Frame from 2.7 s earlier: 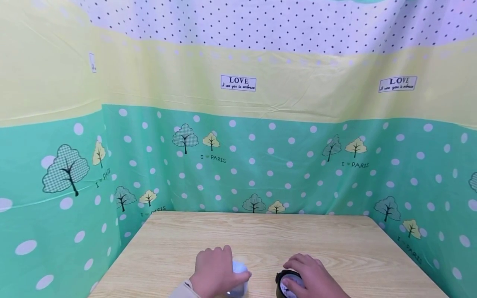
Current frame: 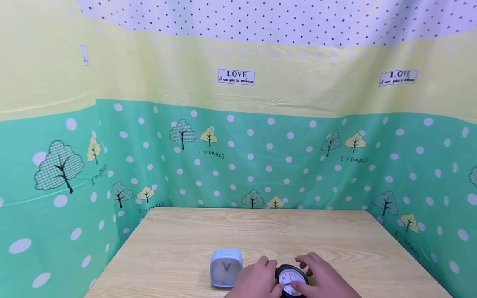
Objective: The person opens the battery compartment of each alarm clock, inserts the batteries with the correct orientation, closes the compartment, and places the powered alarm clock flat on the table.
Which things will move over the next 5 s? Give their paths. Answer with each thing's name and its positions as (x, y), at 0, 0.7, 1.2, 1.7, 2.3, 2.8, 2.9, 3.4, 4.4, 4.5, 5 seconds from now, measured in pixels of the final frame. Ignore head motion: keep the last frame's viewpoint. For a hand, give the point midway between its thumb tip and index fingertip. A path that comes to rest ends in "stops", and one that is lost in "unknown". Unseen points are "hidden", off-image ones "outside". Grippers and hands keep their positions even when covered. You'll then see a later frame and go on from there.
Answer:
left hand: (278, 280) (281, 289) (278, 288) (277, 289) (277, 285) (274, 269) (274, 269) (275, 272) (275, 288) (275, 290) (270, 292)
right hand: (292, 274) (299, 283) (298, 282) (298, 278) (299, 277) (297, 278) (296, 278) (289, 286) (288, 290) (291, 287) (295, 290)

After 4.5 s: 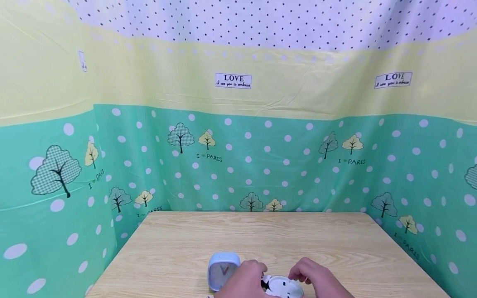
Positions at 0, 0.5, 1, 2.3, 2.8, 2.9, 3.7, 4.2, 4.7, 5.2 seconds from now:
right hand: (289, 290) (293, 293) outside outside outside outside (292, 295) (298, 286) (302, 287) (303, 292)

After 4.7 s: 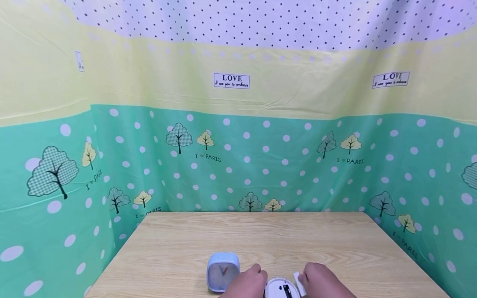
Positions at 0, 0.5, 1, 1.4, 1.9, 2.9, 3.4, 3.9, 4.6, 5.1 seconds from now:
black AA battery: hidden hidden hidden hidden hidden hidden (316, 292) (311, 289) (299, 279) (290, 287)
right hand: (301, 287) (302, 292) (302, 293) (303, 294) (306, 291) (320, 290) (313, 287) (308, 282) (297, 274) (290, 281)

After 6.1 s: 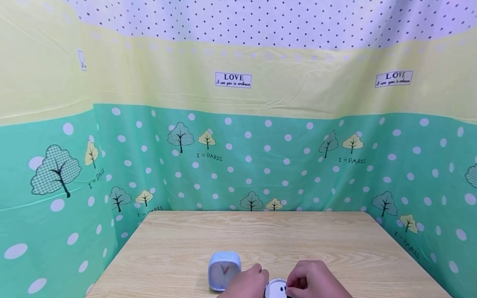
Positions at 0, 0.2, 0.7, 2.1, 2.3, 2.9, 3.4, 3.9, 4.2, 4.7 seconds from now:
right hand: (284, 293) (284, 296) outside outside outside (281, 297) stops

